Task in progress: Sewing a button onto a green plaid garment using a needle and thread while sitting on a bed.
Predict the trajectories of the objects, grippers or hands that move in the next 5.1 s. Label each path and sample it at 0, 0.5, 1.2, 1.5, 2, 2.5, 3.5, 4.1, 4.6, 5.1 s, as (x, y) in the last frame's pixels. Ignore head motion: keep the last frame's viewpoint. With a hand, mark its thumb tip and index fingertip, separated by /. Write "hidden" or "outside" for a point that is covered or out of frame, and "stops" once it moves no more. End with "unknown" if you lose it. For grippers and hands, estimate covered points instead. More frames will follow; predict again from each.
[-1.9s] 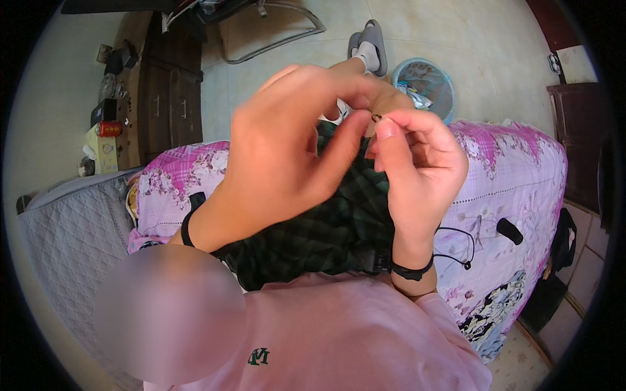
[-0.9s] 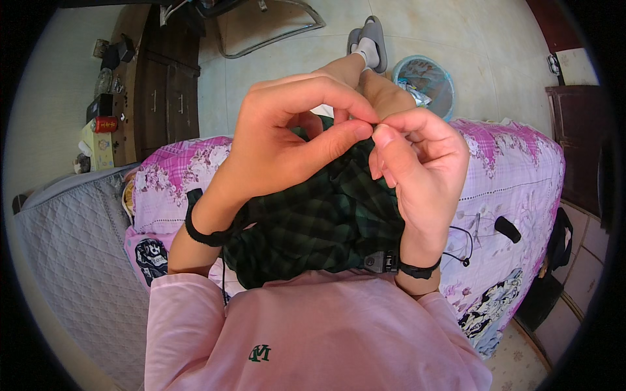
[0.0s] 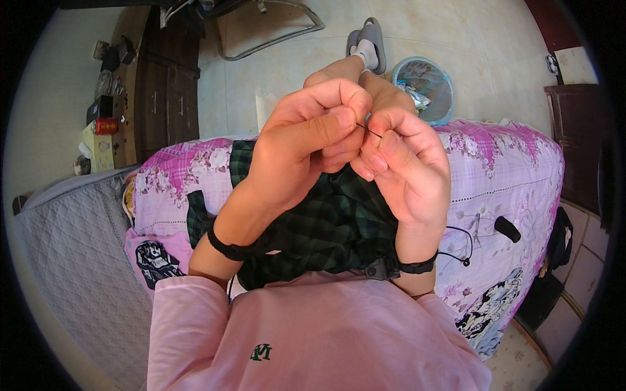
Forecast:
needle with black thread: (370, 131) (386, 122) (394, 130) (417, 132) (470, 151) (442, 143) (444, 147) (448, 159) (448, 165) (444, 162)
metal nail clippers: (477, 225) (477, 225) (477, 225) (477, 225) (477, 225) (477, 225) (476, 222) (481, 199) (465, 179) (461, 179)
left hand: (351, 103)/(353, 118) (370, 99)/(375, 95) (384, 109)/(389, 117) (401, 120)/(400, 111) (440, 160)/(459, 125) (428, 142)/(438, 129) (434, 139)/(435, 131) (436, 152)/(431, 144) (435, 159)/(431, 151) (432, 156)/(436, 145)
right hand: (390, 130)/(368, 119) (403, 125)/(383, 119) (416, 137)/(400, 121) (404, 141)/(421, 118) (461, 160)/(458, 145) (456, 153)/(454, 141) (470, 220)/(474, 226) (467, 204)/(495, 174) (454, 190)/(485, 166) (452, 189)/(479, 168)

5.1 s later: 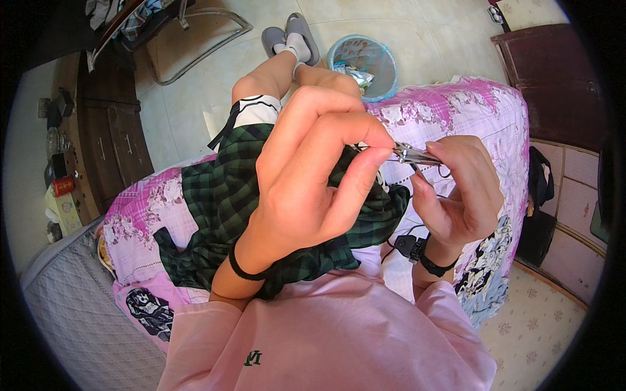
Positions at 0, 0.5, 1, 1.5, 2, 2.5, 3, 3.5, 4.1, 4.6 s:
needle with black thread: (390, 149) (390, 148) (385, 144) (317, 98) (299, 83) (314, 116) (320, 126) (322, 135) (354, 129) (347, 123)
metal nail clippers: (417, 157) (416, 158) (413, 156) (400, 66) (390, 74) (383, 139) (406, 149) (403, 165) (429, 134) (410, 177)
left hand: (375, 143)/(375, 132) (377, 143)/(375, 133) (373, 140)/(371, 131) (322, 96)/(317, 91) (300, 87)/(295, 75) (321, 139)/(318, 69) (317, 137)/(292, 66) (324, 140)/(310, 97) (338, 130)/(334, 123) (333, 131)/(335, 125)
right hand: (408, 174)/(435, 143) (407, 169)/(432, 146) (408, 162)/(425, 147) (400, 71)/(407, 68) (371, 68)/(383, 72) (329, 132)/(333, 84) (342, 127)/(353, 109) (338, 137)/(344, 125) (381, 125)/(374, 114) (346, 155)/(364, 92)

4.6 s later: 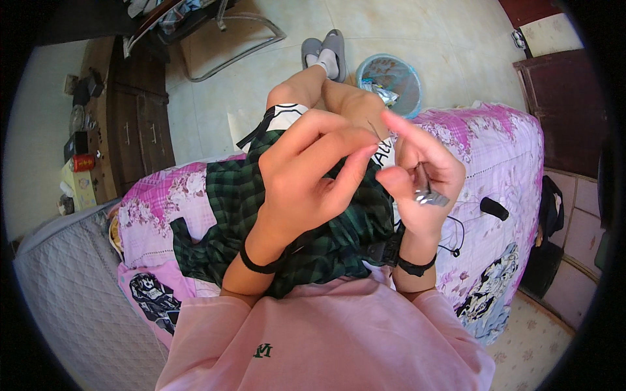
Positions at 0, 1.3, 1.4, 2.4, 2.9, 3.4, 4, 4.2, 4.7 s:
needle with black thread: (377, 136) (382, 145) (382, 146) (376, 137) (375, 146) (373, 158) (366, 156) stops
metal nail clippers: (426, 191) (444, 159) (446, 160) (450, 147) (439, 152) (430, 162) (425, 156) stops
left hand: (363, 142)/(366, 137) (367, 149)/(362, 145) (369, 152)/(362, 147) (360, 139)/(359, 131) (357, 147)/(358, 136) (377, 165)/(377, 158) stops
right hand: (373, 164)/(393, 111) (398, 140)/(390, 124) (399, 139)/(391, 124) (410, 142)/(404, 121) (412, 194)/(444, 133) (413, 177)/(437, 137) (409, 176)/(428, 134) (408, 176)/(425, 133) (408, 170)/(425, 136)

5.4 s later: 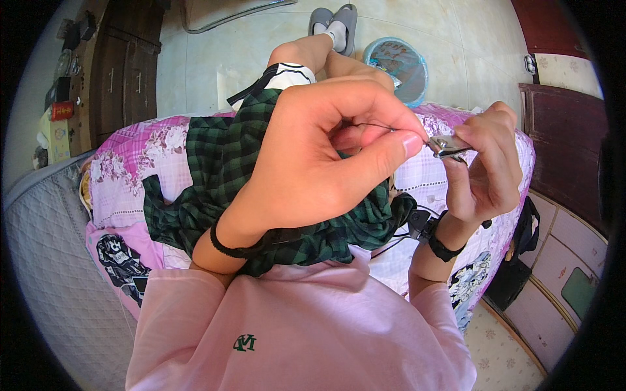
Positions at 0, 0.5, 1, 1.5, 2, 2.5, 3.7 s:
needle with black thread: (394, 129) (394, 130) (395, 127) (380, 113) (367, 99) (378, 110) (440, 180)
metal nail clippers: (449, 147) (448, 146) (450, 143) (464, 133) (456, 99) (447, 215) (447, 215)
left hand: (411, 144)/(413, 136) (410, 145)/(412, 136) (409, 142)/(409, 133) (398, 126)/(396, 119) (386, 109)/(390, 99) (358, 96)/(358, 97) (211, 204)/(217, 189)
right hand: (436, 156)/(460, 126) (436, 153)/(459, 124) (438, 147)/(459, 123) (447, 128)/(464, 114) (449, 103)/(455, 101) (428, 178)/(419, 173) (510, 194)/(503, 205)

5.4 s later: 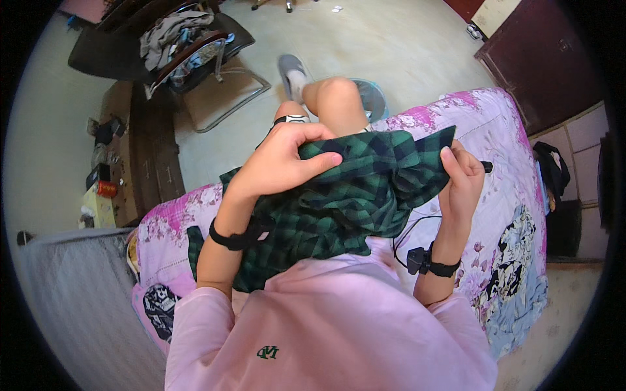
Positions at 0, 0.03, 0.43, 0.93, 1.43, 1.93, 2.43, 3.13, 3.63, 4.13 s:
needle with black thread: hidden hidden hidden hidden (326, 124) (352, 111) (351, 113) (350, 112) (362, 109) (374, 78)
green plaid shirt: (333, 200) (334, 198) (323, 161) (289, 148) (303, 142) (320, 133) (312, 131) (311, 134) (313, 137) (313, 149)
left hand: (337, 160)/(333, 155) (339, 155)/(335, 149) (325, 117)/(325, 111) (303, 124)/(295, 122) (315, 123)/(314, 110) (343, 114)/(339, 106) (341, 120)/(342, 106) (341, 120)/(337, 109) (341, 120)/(338, 109) (341, 115)/(340, 115)
right hand: (440, 149)/(461, 176) (442, 148)/(462, 176) (433, 119)/(453, 145) (314, 136)/(351, 130) (332, 122)/(356, 129) (353, 118)/(388, 128) (353, 115)/(382, 118) (357, 117)/(387, 121) (363, 111)/(385, 119) (378, 76)/(394, 87)

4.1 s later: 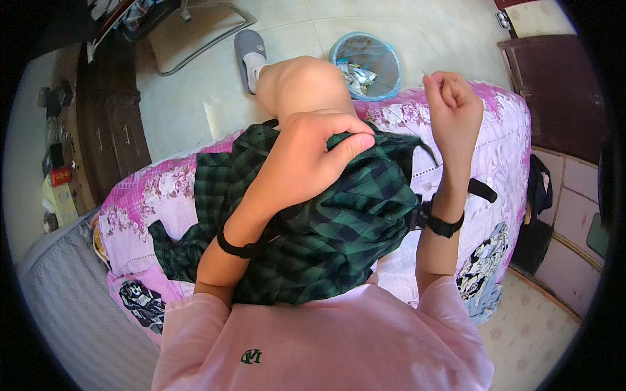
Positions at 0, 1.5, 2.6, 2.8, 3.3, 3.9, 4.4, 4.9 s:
needle with black thread: (424, 78) (410, 137) (416, 71) (416, 72) hidden hidden hidden hidden
green plaid shirt: (318, 225) (313, 225) (311, 225) (315, 221) (319, 205) (318, 205) (305, 222) (315, 217)
left hand: (367, 142)/(362, 135) (366, 135)/(362, 141) (351, 167)/(353, 139) (337, 157)/(333, 137) (297, 136)/(293, 131) (272, 143)/(266, 134) (250, 201)/(251, 190) (250, 192)/(255, 185)
right hand: (430, 77)/(448, 105) (413, 135)/(443, 168) (412, 61)/(418, 70) (428, 59)/(440, 80) (395, 134)/(427, 150) (449, 124)/(472, 151) (433, 215)/(451, 231) (430, 209)/(449, 229)

